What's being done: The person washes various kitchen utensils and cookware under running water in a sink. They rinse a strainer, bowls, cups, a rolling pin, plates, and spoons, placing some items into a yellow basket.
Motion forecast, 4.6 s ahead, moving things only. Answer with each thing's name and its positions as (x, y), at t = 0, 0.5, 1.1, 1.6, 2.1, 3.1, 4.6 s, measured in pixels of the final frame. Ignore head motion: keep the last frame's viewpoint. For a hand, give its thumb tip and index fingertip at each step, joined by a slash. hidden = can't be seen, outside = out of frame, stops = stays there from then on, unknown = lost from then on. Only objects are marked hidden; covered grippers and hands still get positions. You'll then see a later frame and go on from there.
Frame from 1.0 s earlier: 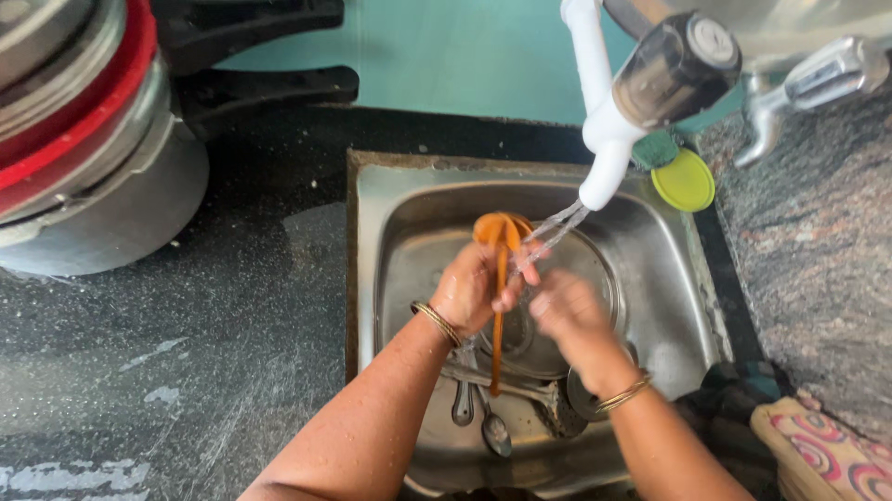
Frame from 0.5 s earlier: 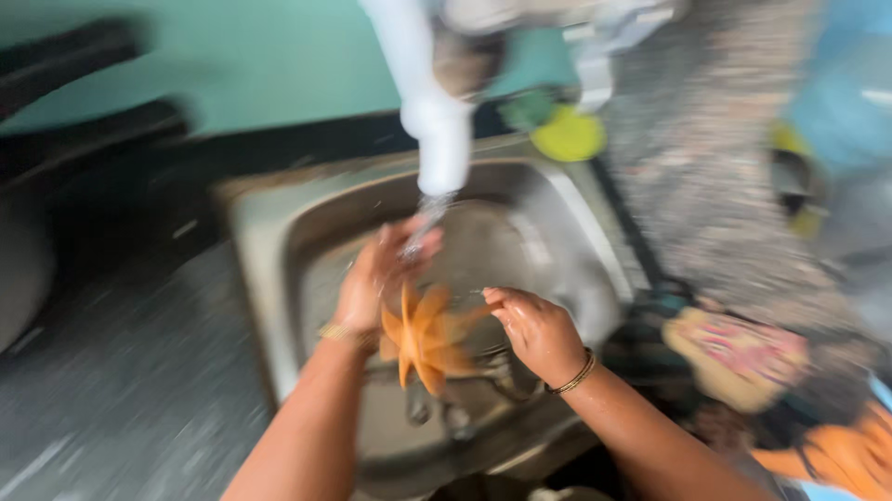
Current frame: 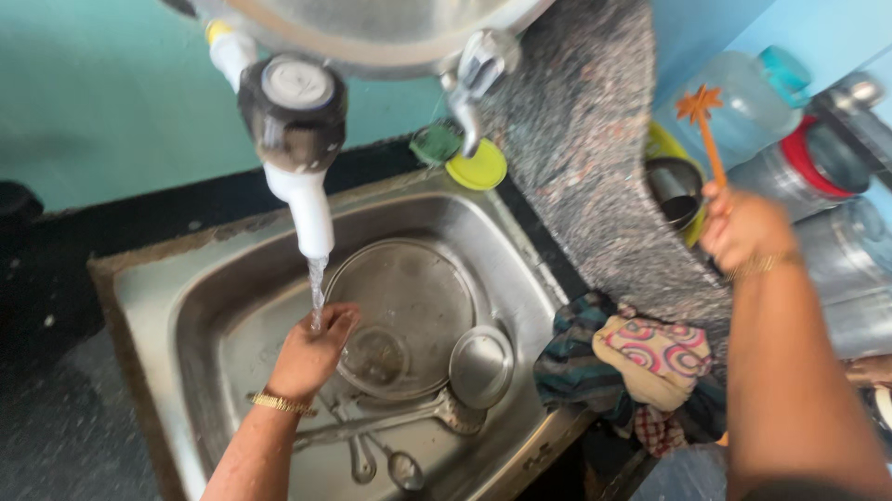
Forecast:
small round steel plate: (481, 366) (481, 366) (341, 341) (342, 290) (370, 295) (343, 268) (362, 273)
left hand: (349, 316)/(351, 313) (348, 305)/(346, 305) (246, 263)/(260, 269) (278, 262)/(312, 263) (302, 274)/(335, 264) (252, 271)/(301, 250) (271, 269)/(312, 262)
right hand: (711, 194)/(703, 189) (493, 300)/(475, 285) (323, 300)/(318, 298) (316, 347)/(309, 327) (353, 281)/(358, 235) (350, 319)/(347, 264) (343, 362)/(315, 337)

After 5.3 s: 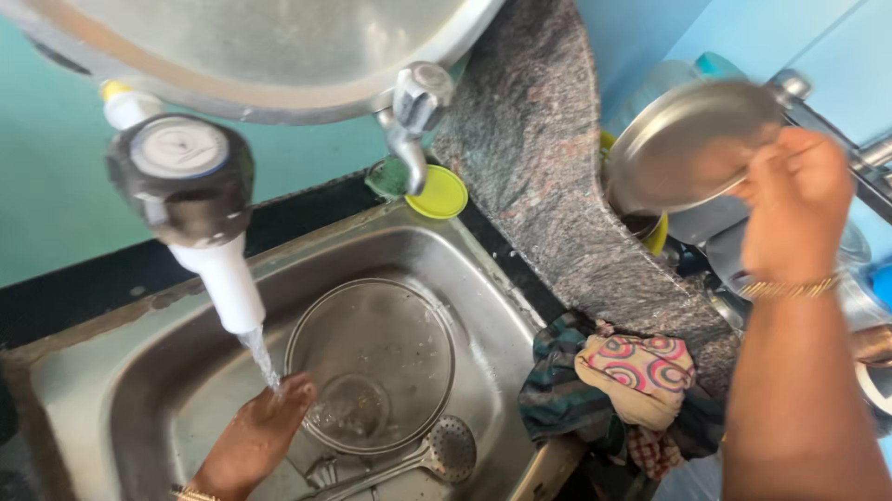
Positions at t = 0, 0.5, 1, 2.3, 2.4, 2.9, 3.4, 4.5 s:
small round steel plate: (693, 143) (658, 183) hidden hidden hidden hidden hidden hidden
perforated steel skimmer ladle: (397, 466) (397, 466) (397, 466) (344, 332) (350, 340) (305, 343) (359, 333) (333, 333)
left hand: (294, 415)/(314, 385) (292, 430)/(313, 398) (302, 375)/(299, 358) (253, 325)/(259, 324) (259, 332)/(258, 329) (223, 325)/(261, 357) (245, 335)/(283, 299) (199, 341)/(266, 315)
right hand: (746, 156)/(745, 152) (668, 173)/(689, 164) unknown

